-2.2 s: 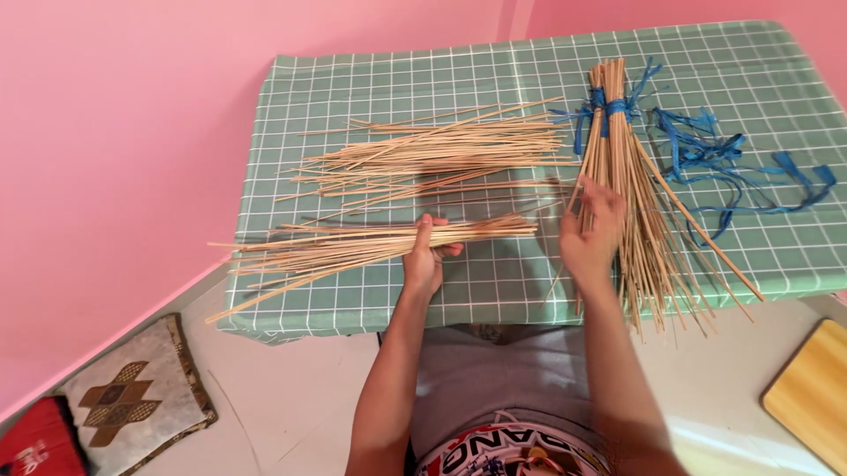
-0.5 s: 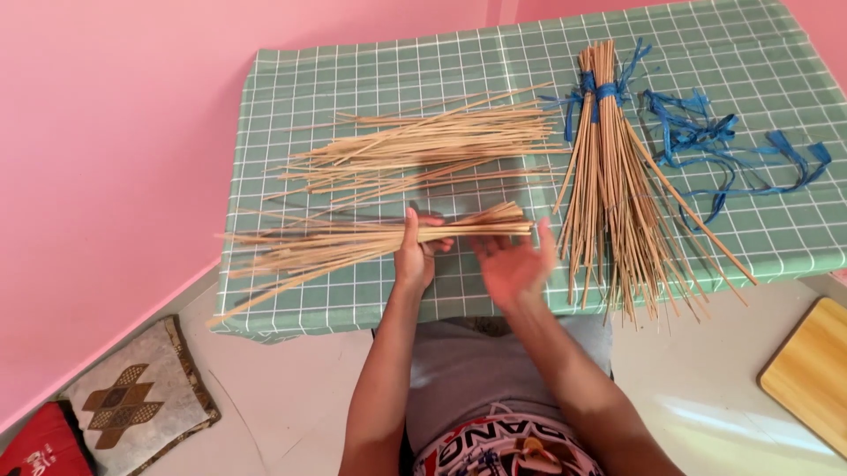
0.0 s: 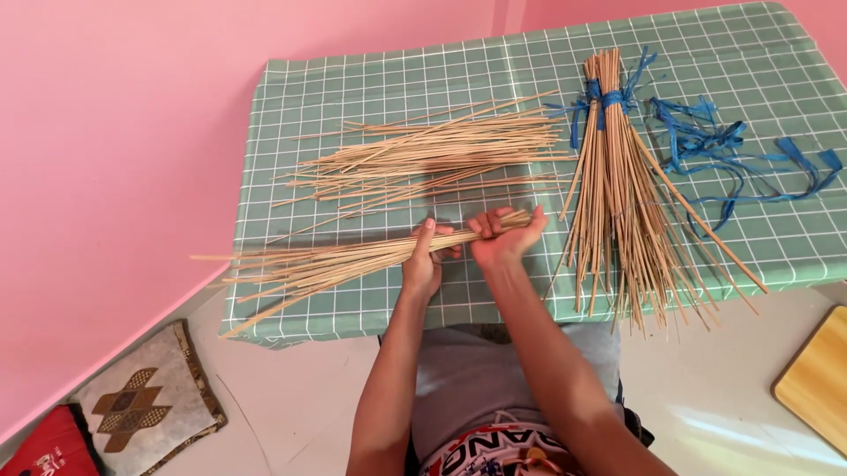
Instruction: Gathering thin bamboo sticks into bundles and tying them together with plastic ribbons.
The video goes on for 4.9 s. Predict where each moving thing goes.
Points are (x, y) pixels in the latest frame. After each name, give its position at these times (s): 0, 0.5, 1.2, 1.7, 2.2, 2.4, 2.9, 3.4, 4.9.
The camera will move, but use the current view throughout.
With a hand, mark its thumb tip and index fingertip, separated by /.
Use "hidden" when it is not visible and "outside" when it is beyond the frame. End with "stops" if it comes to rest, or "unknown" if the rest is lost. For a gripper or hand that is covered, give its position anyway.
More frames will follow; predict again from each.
thin bamboo stick: hidden hidden hidden (440, 187) (443, 155) (449, 196) hidden hidden hidden
left hand: (427, 221)/(447, 229) (409, 223)/(447, 231) (406, 222)/(438, 227) (410, 222)/(443, 229) (413, 219)/(446, 221) (417, 216)/(441, 208) (420, 218)/(444, 217) stops
right hand: (548, 207)/(507, 213) (543, 214)/(503, 216) (546, 183)/(537, 170) (514, 182)/(512, 177) (519, 151)/(514, 152) (507, 185)/(491, 186) (521, 212)/(526, 180) (565, 224)/(604, 176) (541, 234)/(575, 187)

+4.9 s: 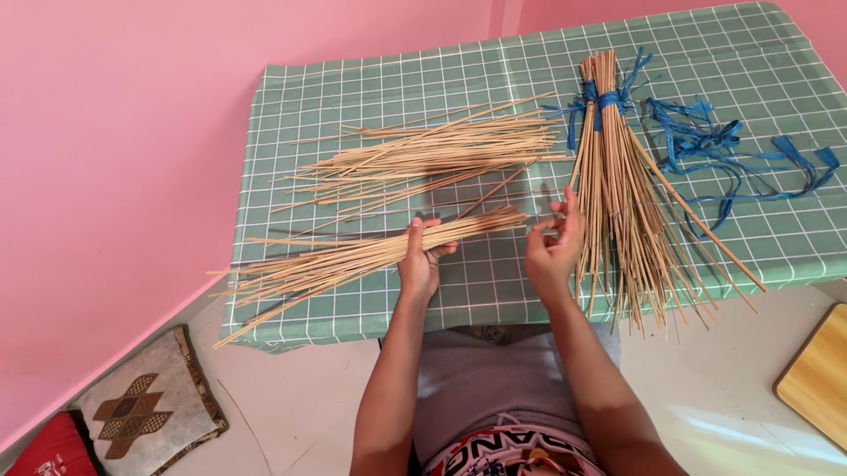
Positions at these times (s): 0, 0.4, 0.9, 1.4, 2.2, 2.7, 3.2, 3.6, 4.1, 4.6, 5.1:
thin brownish bamboo stick: (488, 196) (488, 196) (475, 202) (444, 205) (439, 230) hidden hidden hidden hidden hidden hidden
right hand: (537, 234)/(570, 187) (535, 233)/(537, 195) (512, 185)/(501, 177) (493, 193)/(499, 192) (482, 221)/(477, 224) (558, 231)/(584, 187) (542, 242)/(572, 193) (534, 239)/(562, 197) (556, 219)/(543, 206) (488, 196)/(475, 193) (536, 208)/(537, 195)

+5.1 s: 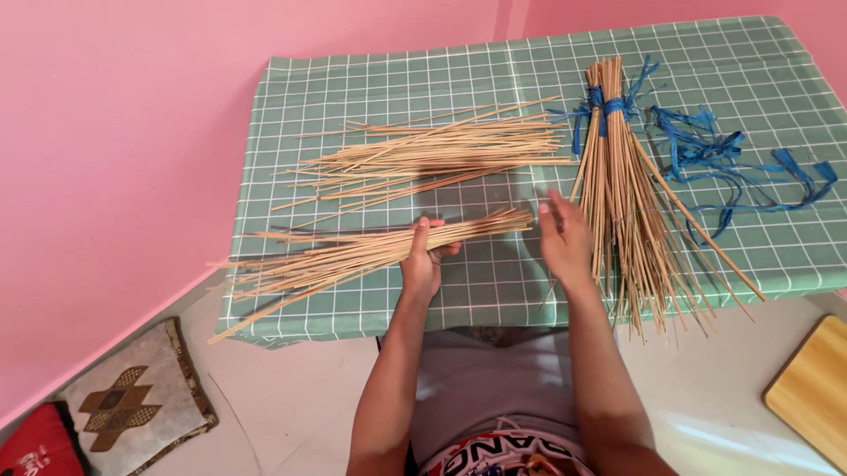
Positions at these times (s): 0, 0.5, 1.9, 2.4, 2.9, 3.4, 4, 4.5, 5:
thin bamboo stick: hidden hidden (438, 181) (438, 180) (412, 226) hidden hidden hidden hidden
right hand: (541, 210)/(541, 197) (540, 208)/(540, 210) (519, 175)/(518, 162) (530, 153)/(528, 152) (502, 221)/(485, 220) (558, 224)/(594, 180) (546, 232)/(572, 186) (515, 175)/(511, 164) (514, 168)/(515, 165)

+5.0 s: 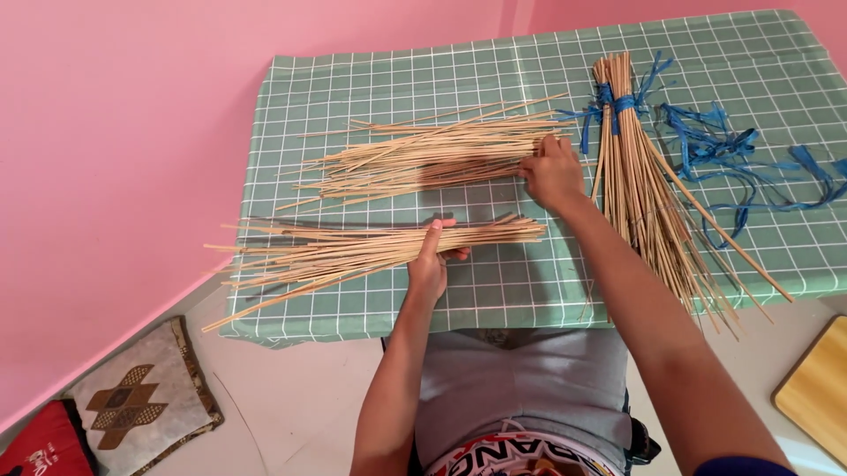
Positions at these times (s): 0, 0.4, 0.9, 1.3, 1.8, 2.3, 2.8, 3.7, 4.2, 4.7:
thin bamboo stick: (430, 177) (415, 130) (410, 224) hidden hidden hidden hidden hidden hidden hidden
left hand: (434, 224)/(451, 221) (435, 224)/(445, 211) (436, 222)/(426, 201) (433, 221)/(447, 215) (434, 221)/(450, 217) (432, 222)/(447, 217) (434, 222)/(447, 218) (433, 222)/(448, 220) (428, 222)/(446, 219) (439, 226)/(454, 222)
right hand: (521, 172)/(522, 169) (527, 147)/(522, 147) (492, 215)/(484, 220) (510, 205)/(514, 186) (579, 226)/(611, 186) (573, 228)/(600, 188) (560, 234)/(590, 192) (552, 235)/(594, 192) (530, 235)/(526, 248) (515, 224)/(507, 214)

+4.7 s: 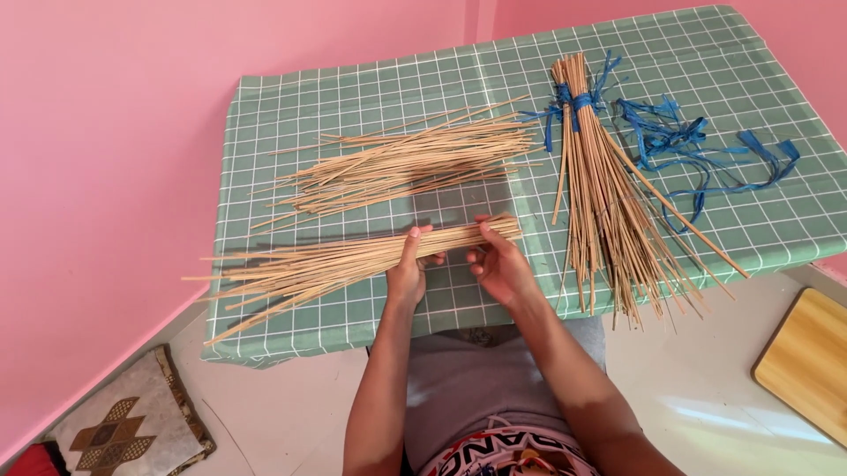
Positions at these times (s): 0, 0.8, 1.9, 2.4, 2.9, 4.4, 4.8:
right hand: (484, 224)/(477, 216) (491, 226)/(491, 230) (483, 178)/(485, 172) (488, 177)/(488, 175) (492, 203)/(483, 204) (516, 249)/(544, 210) (514, 247)/(543, 210)

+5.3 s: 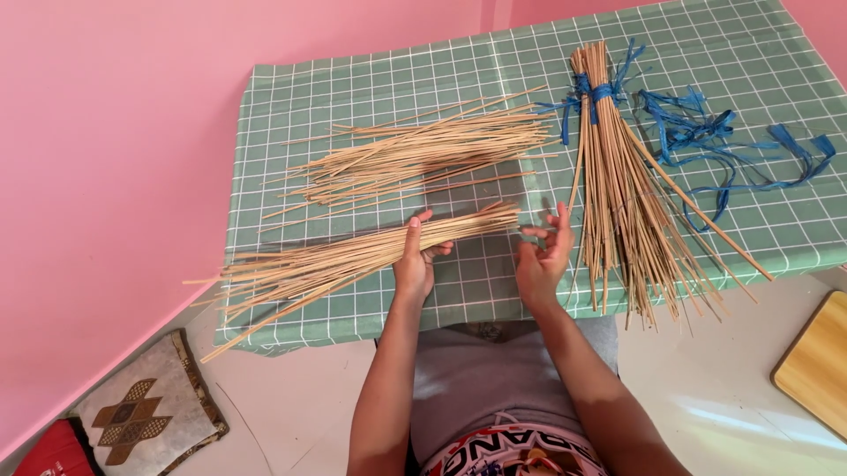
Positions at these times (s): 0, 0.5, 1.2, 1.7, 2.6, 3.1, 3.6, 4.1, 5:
thin bamboo stick: hidden hidden hidden hidden hidden (419, 184) (422, 182) (423, 192) (423, 210)
left hand: (413, 222)/(428, 211) (412, 222)/(427, 212) (412, 222)/(427, 212) (412, 222)/(427, 211) (423, 224)/(439, 228) (422, 222)/(439, 227) (421, 222)/(438, 225) (424, 222)/(432, 208) (423, 221)/(434, 213)
right hand: (524, 242)/(558, 203) (527, 241)/(536, 210) (525, 238)/(566, 205) (524, 240)/(557, 205) (488, 170)/(487, 167) (494, 167)/(493, 162) (498, 168)/(499, 165) (479, 175)/(474, 176) (545, 219)/(588, 175)

